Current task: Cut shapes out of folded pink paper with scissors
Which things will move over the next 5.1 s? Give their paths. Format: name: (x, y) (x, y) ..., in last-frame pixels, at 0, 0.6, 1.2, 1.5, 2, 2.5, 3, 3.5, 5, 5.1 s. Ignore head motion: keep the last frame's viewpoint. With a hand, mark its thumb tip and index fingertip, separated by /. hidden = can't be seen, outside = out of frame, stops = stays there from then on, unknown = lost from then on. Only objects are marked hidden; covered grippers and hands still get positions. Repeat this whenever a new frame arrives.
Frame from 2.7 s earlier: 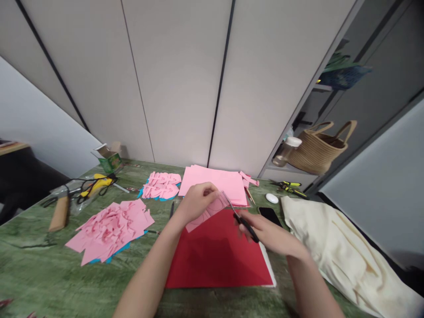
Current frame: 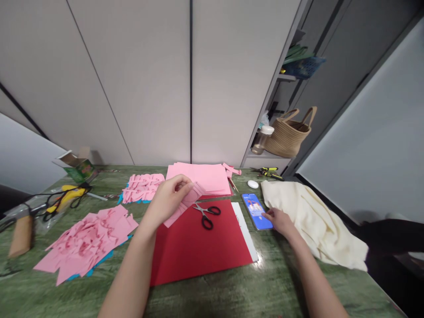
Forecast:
right hand: (264, 214)/(267, 216) (261, 217)/(267, 216) (265, 207)/(265, 216) (266, 207)/(265, 215) (269, 203)/(268, 210) (270, 208)/(267, 203) (253, 203)/(251, 201) (257, 205)/(254, 200) (265, 211)/(261, 205) (269, 209)/(265, 203)

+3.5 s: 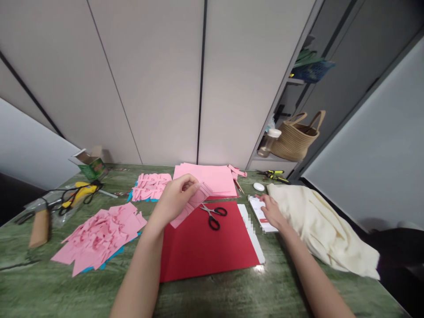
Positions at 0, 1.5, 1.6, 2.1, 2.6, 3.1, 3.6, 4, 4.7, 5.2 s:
black-handled scissors: (212, 214) (212, 214) (212, 214) (212, 214) (212, 214) (212, 214) (212, 214) (212, 214) (214, 205) (222, 200)
folded pink paper strip: (191, 204) (194, 205) (193, 205) (207, 213) (212, 206) (215, 173) (212, 176) (194, 160) (186, 159) (189, 159)
left hand: (199, 184)/(198, 190) (202, 185)/(200, 189) (201, 184)/(200, 190) (211, 205)/(211, 211) (211, 200)/(215, 204) (215, 192)/(194, 162) (216, 198)/(210, 203) (204, 182)/(202, 189) (201, 179)/(201, 182) (205, 180)/(201, 188)
right hand: (264, 207)/(260, 202) (272, 213)/(268, 207) (276, 211)/(272, 205) (219, 211)/(213, 209) (217, 206)/(217, 208) (224, 194)/(224, 198) (220, 196)/(219, 199) (218, 208)/(220, 209) (218, 212)/(219, 212) (224, 205)/(221, 211)

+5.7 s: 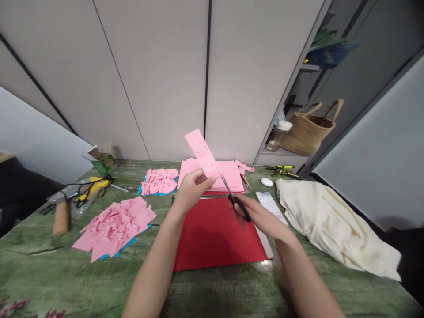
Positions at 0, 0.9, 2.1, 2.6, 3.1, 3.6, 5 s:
folded pink paper strip: (203, 155) (208, 157) (206, 157) (206, 157) (205, 158) (204, 159) (196, 179)
right hand: (234, 203)/(233, 212) (235, 202)/(234, 213) (232, 202)/(232, 210) (231, 201)/(229, 208) (231, 201)/(229, 208) (231, 202)/(230, 209) (226, 204)/(227, 214)

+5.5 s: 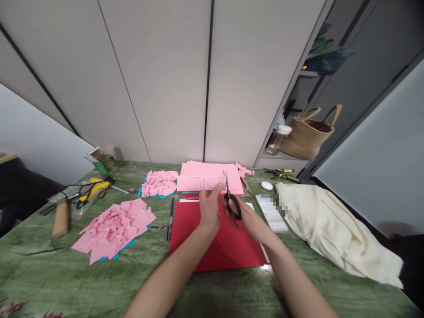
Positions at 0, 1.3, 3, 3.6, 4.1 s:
black-handled scissors: (229, 195) (228, 195) (260, 181) (256, 184) (260, 179)
folded pink paper strip: (202, 183) (203, 183) (234, 176) (230, 181) (228, 181)
left hand: (223, 183)/(221, 189) (225, 182)/(226, 185) (142, 189)/(141, 191) (238, 201)/(235, 195) (237, 198)/(238, 201)
right hand: (229, 200)/(226, 210) (228, 200)/(227, 211) (248, 192)/(251, 188) (246, 196)/(248, 191) (247, 190)/(249, 186)

